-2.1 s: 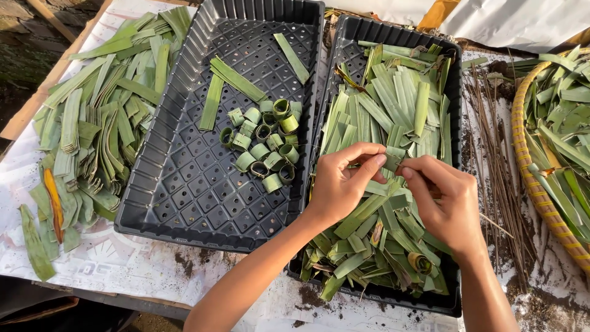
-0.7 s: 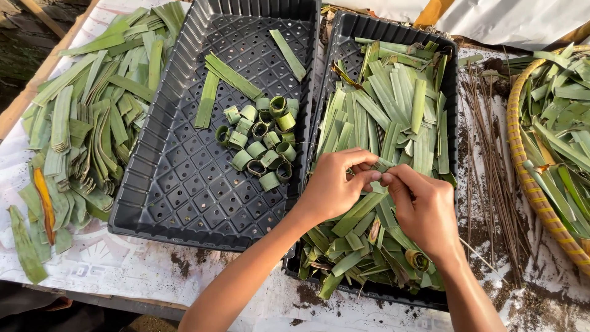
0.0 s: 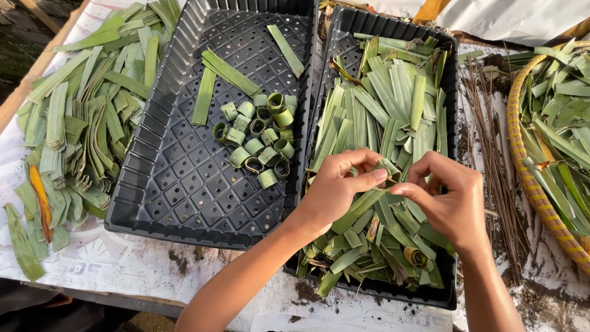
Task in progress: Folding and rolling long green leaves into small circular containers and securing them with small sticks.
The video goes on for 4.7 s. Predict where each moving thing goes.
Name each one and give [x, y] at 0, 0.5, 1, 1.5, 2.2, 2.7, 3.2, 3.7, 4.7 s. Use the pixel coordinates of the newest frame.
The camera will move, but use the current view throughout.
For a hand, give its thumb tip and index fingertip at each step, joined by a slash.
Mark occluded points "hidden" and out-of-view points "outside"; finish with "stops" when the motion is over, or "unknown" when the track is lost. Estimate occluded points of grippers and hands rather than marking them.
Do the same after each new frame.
small rolled leaf ring: [388, 171] [356, 137] [380, 134] [369, 137] hidden hidden [267, 116] stops
thin wooden stick: [477, 229] [484, 221] [398, 159] [419, 150] hidden hidden hidden hidden hidden
pale green leaf strip: hidden hidden hidden hidden hidden hidden [363, 178] [369, 148] [356, 134]
left hand: [386, 172]/[386, 180] [358, 146]/[354, 152] [379, 150]/[381, 142] [375, 146]/[366, 138] [278, 124]/[279, 122] [258, 104]/[257, 108] [347, 185]/[352, 173] [338, 157]/[342, 157] [331, 146]/[333, 122]
right hand: [390, 192]/[410, 190] [393, 178]/[397, 173] [404, 180]/[401, 181] [420, 162]/[416, 173] [305, 144]/[301, 113] [296, 134]/[287, 121] [373, 187]/[376, 176] [400, 149]/[398, 153] [394, 165]/[402, 155]

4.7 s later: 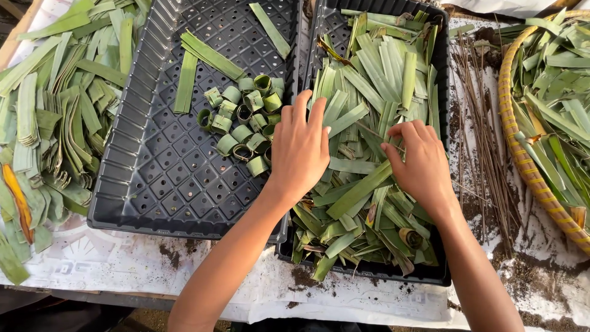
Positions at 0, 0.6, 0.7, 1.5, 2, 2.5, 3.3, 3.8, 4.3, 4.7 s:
flat green leaf strip: [360, 189] [356, 176] [365, 138] [334, 121] [311, 124] stops
green leaf strip for rolling: hidden hidden hidden hidden [363, 73] [397, 88] [415, 105] [400, 103] [393, 97] [387, 88]
left hand: [322, 130]/[322, 105] [357, 153]/[360, 150] [352, 159]/[355, 153] [310, 121]/[309, 118] [376, 105]/[366, 92] [387, 106]/[386, 106] [409, 104]/[411, 112] [391, 105]/[390, 114] [383, 109]/[386, 108] [375, 94]/[381, 90]
right hand: [386, 147]/[394, 137] [377, 156]/[369, 156] [381, 135]/[374, 132] [380, 118]/[381, 112] [387, 87]/[384, 89] [405, 98]/[400, 93] [432, 89]/[425, 83] [421, 88]/[406, 84] [404, 95]/[402, 77] [403, 98]/[391, 95]

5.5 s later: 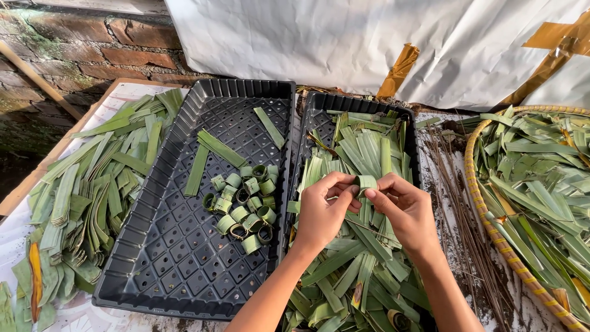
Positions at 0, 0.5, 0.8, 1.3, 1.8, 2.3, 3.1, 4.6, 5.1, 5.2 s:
thin wooden stick: hidden hidden hidden hidden [407, 239] [399, 211] [424, 249] [448, 247] [445, 246] [443, 250]
green leaf strip for rolling: [365, 184] [370, 180] [366, 180] [361, 180] [354, 179] [345, 175] [357, 177] [373, 192] stops
left hand: [355, 189]/[360, 182] [361, 186]/[365, 184] [357, 185]/[361, 182] [355, 187]/[357, 185] [349, 183]/[351, 180] [340, 181]/[342, 181] [353, 184]/[354, 183] [360, 192]/[369, 189] stops
right hand: [368, 192]/[370, 201] [371, 188]/[372, 199] [371, 187]/[368, 198] [369, 187]/[363, 192] [352, 214]/[351, 219] [375, 193]/[362, 191] [371, 193]/[357, 194] [389, 202]/[383, 209] [381, 195]/[375, 206] [380, 194]/[375, 207]

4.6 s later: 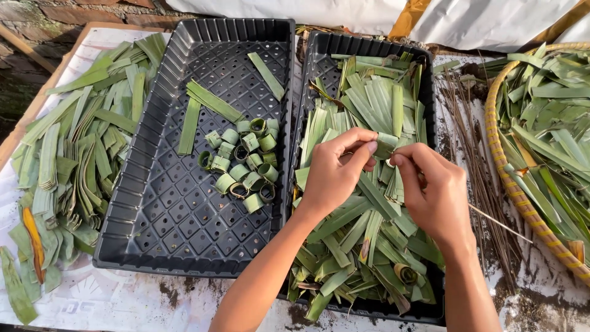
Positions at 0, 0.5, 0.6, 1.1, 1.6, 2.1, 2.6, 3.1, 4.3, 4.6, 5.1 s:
thin wooden stick: [468, 205] [465, 204] [463, 208] [474, 209] [474, 203] [471, 186] [477, 184] [484, 183] [397, 133] hidden hidden
green leaf strip for rolling: [385, 146] [381, 147] [380, 147] [384, 146] [385, 152] [373, 135] [383, 140] [366, 135] [378, 138] [349, 133] [250, 150]
left hand: [371, 146]/[382, 143] [368, 146]/[377, 146] [366, 146]/[378, 144] [371, 154]/[377, 151] [382, 158]/[384, 161] [375, 141]/[369, 148] [381, 152]/[383, 150] [369, 143]/[361, 146] [371, 145]/[364, 137] [345, 136]/[342, 129] [245, 153]/[248, 149]
right hand: [404, 156]/[396, 165] [394, 150]/[388, 161] [394, 148]/[388, 162] [391, 150]/[391, 165] [384, 159]/[397, 169] [384, 148]/[390, 159] [413, 140]/[399, 150] [398, 146]/[399, 151] [383, 143]/[382, 145] [370, 155]/[368, 153] [300, 185]/[296, 182]

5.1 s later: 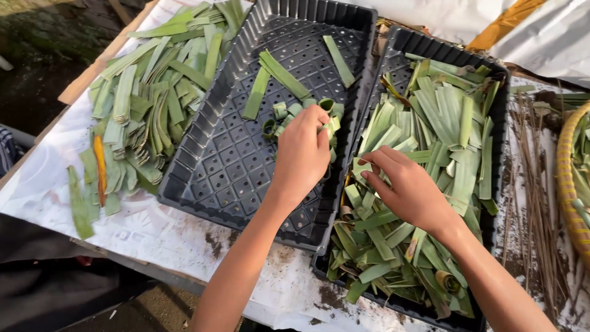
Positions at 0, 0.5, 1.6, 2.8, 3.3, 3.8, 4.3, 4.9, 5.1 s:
thin wooden stick: hidden hidden [476, 198] hidden [394, 210] [394, 210] [394, 210] hidden hidden
dark green leaf strip: hidden hidden hidden [384, 153] [396, 151] [401, 150] [420, 174] [412, 181] [414, 178]
left hand: [321, 129]/[325, 125] [327, 135]/[326, 131] [367, 169]/[370, 152] [355, 164]/[360, 168] [377, 155]/[375, 155] [374, 159]/[371, 157] [421, 179]/[426, 178] [417, 171]/[419, 174] [410, 170]/[415, 173]
right hand: [365, 172]/[361, 168] [353, 171]/[353, 163] [415, 187]/[409, 182] [392, 171]/[390, 148] [422, 162]/[422, 166] [428, 160]/[436, 140] [457, 156]/[448, 143] [440, 179]/[423, 159] [450, 173]/[435, 152]

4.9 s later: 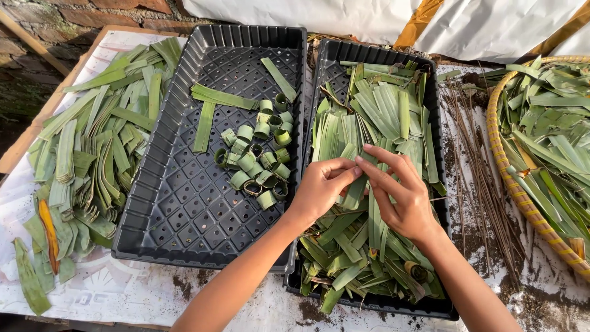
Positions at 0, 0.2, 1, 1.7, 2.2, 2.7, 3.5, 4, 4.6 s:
thin wooden stick: hidden hidden hidden hidden hidden [419, 202] [423, 206] [428, 218] [434, 208]
dark green leaf strip: [358, 182] [359, 179] [357, 183] [363, 182] [379, 180] [349, 172] [346, 168] [344, 169] [351, 172]
left hand: [359, 171]/[363, 173] [354, 171]/[360, 173] [358, 180]/[366, 173] [352, 184]/[367, 172] [370, 194]/[372, 182] [347, 173]/[348, 170] [343, 167]/[343, 169] [343, 170]/[340, 175] [342, 174]/[347, 176]
right hand: [379, 176]/[358, 161] [384, 169]/[368, 152] [366, 189]/[360, 179] [358, 190]/[370, 195] [375, 184]/[383, 201] [353, 190]/[354, 193] [363, 180]/[356, 185] [362, 181]/[354, 190] [366, 179]/[360, 187]

